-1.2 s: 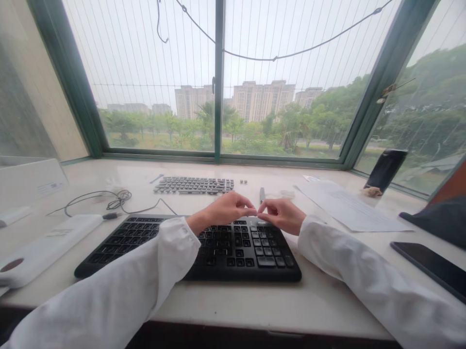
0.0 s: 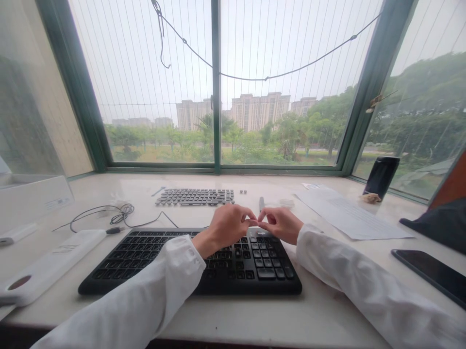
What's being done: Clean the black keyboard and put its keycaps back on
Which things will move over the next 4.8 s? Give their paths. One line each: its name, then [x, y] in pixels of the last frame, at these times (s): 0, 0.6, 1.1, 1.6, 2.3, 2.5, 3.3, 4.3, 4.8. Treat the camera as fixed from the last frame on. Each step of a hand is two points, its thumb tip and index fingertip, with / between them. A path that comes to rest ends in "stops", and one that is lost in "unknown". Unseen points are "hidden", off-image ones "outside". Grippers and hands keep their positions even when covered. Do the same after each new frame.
small black keycap: [241, 192] [241, 192] [241, 192] [241, 192] [241, 192] [241, 192] [241, 192] [238, 190] [258, 230]
left hand: [254, 227]/[256, 229] [251, 229]/[254, 232] [249, 229]/[253, 232] [249, 227]/[253, 230] [251, 231]/[256, 235] [251, 234]/[255, 237] [244, 219]/[230, 226] [239, 218]/[231, 224] [248, 220]/[236, 227]
right hand: [260, 224]/[259, 225] [260, 223]/[260, 224] [260, 223]/[261, 224] [260, 222]/[261, 224] [260, 222]/[262, 224] [261, 221]/[262, 223] [257, 210]/[260, 212] [238, 191]/[239, 191] [258, 230]/[258, 231]

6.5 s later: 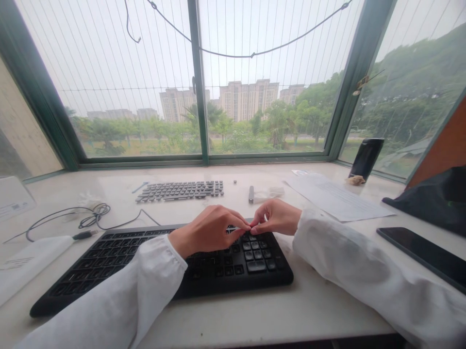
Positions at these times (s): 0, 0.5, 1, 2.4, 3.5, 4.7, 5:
right hand: [250, 232]/[251, 228] [252, 231]/[251, 229] [252, 225]/[250, 224] [250, 229]/[249, 228] [249, 228]/[250, 228] [258, 201]/[263, 203] [256, 196]/[260, 199]

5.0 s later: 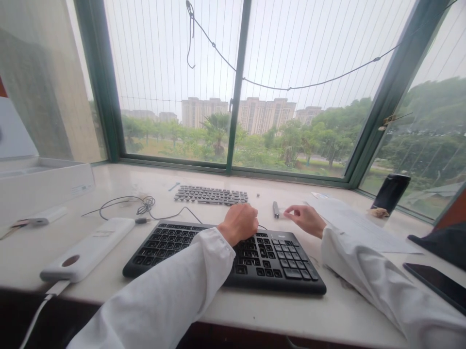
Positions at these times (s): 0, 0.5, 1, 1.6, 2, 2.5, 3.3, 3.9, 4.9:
small black keycap: [258, 195] [258, 195] [260, 193] [288, 217] [284, 227] [284, 230] [285, 231] [288, 239] [290, 241]
left hand: [255, 218]/[251, 221] [253, 213]/[248, 216] [254, 212]/[249, 215] [267, 217]/[260, 224] [274, 225]/[269, 232] [277, 228]/[280, 229] [279, 233]/[285, 234] [278, 238]/[285, 239] [285, 245]/[292, 246]
right hand: [284, 212]/[285, 215] [261, 194]/[262, 190] [260, 193]/[260, 192] [289, 220]/[288, 217] [286, 230]/[283, 228] [286, 235]/[284, 230] [288, 236]/[287, 234] [292, 244]/[288, 242] [292, 243]/[289, 242]

